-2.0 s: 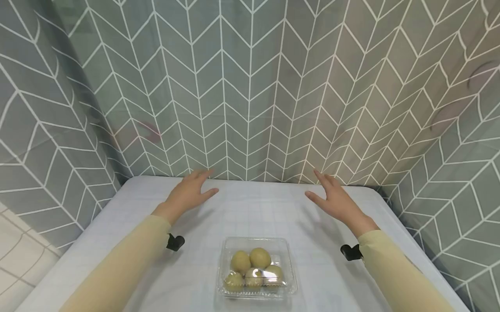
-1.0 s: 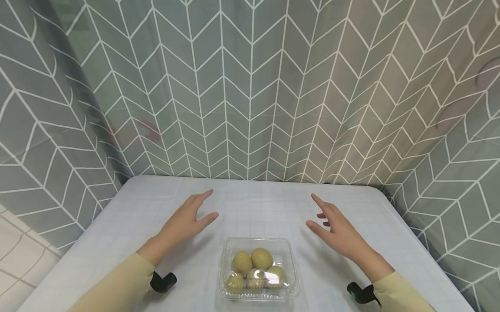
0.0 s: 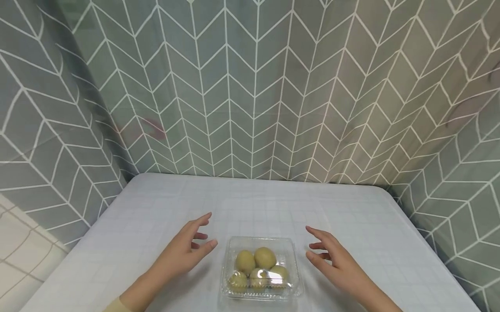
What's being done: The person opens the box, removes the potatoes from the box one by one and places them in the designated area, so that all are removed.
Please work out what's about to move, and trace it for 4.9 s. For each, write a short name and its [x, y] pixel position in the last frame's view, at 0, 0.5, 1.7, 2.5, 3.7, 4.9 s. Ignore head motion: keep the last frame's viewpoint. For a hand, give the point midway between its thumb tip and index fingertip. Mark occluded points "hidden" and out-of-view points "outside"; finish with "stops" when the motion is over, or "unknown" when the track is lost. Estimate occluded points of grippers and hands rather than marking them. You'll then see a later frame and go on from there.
clear plastic clamshell box: [260, 268] [260, 268] [261, 267] [261, 267] [261, 266] [264, 256]
left hand: [212, 229] [216, 244] [231, 276] [230, 273] [230, 271] [232, 239]
right hand: [306, 242] [300, 257] [293, 283] [292, 282] [293, 281] [298, 259]

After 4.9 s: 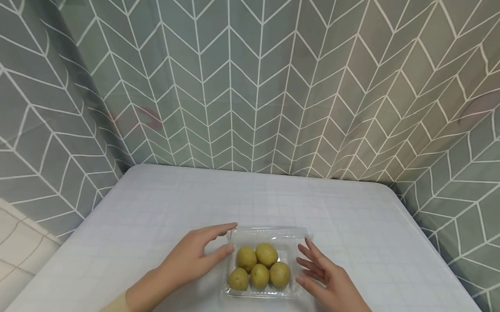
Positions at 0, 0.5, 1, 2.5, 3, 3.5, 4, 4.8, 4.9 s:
clear plastic clamshell box: [265, 256] [263, 245] stops
left hand: [232, 238] [232, 211] [231, 204] [232, 219] [231, 223] [226, 233] [224, 255] [228, 266] [228, 266]
right hand: [300, 260] [296, 230] [295, 220] [289, 226] [289, 226] [290, 226] [290, 226] stops

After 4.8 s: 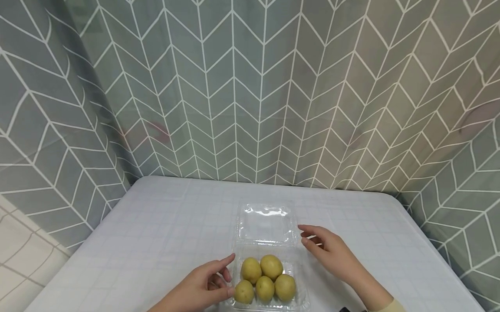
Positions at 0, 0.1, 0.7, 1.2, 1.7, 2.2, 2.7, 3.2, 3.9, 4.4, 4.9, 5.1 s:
small yellow potato: [271, 265] [271, 265] [271, 265] [271, 265] [269, 267] [268, 268] [269, 268] [272, 267] [279, 257] [294, 250] [312, 241] [317, 239]
right hand: [298, 236] [296, 238] [274, 264] [266, 273] [265, 274] [263, 276] [264, 277] [265, 270] [271, 261] [288, 253] [307, 243] [313, 240]

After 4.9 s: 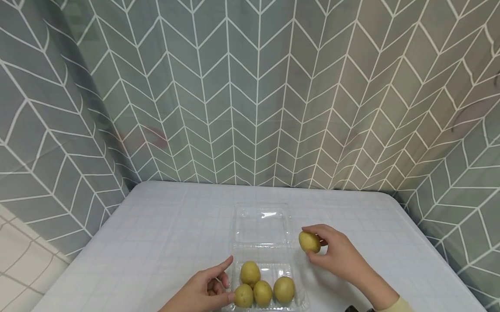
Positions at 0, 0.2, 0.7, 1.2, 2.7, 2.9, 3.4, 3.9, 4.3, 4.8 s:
small yellow potato: [310, 242] [316, 239] [331, 233] [348, 229] [365, 229] stops
right hand: [306, 243] [312, 241] [328, 234] [344, 230] [365, 229] [365, 228] [368, 226] [351, 225] [330, 236] [313, 246]

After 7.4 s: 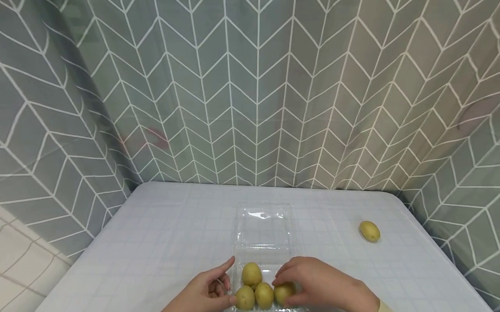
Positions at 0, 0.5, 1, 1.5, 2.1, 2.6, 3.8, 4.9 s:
small yellow potato: [284, 293] [285, 293] [286, 274] [284, 271] [283, 267] [291, 252] [321, 225] [337, 226]
right hand: [278, 301] [277, 302] [275, 286] [279, 278] [277, 272] [287, 257] [317, 225] [333, 224]

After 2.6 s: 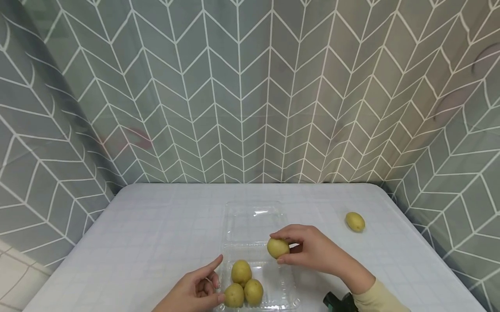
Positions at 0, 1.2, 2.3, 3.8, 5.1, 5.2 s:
small yellow potato: [278, 248] [308, 219] [323, 219] stops
right hand: [274, 252] [304, 220] [320, 218] [322, 221] [313, 213] [310, 214]

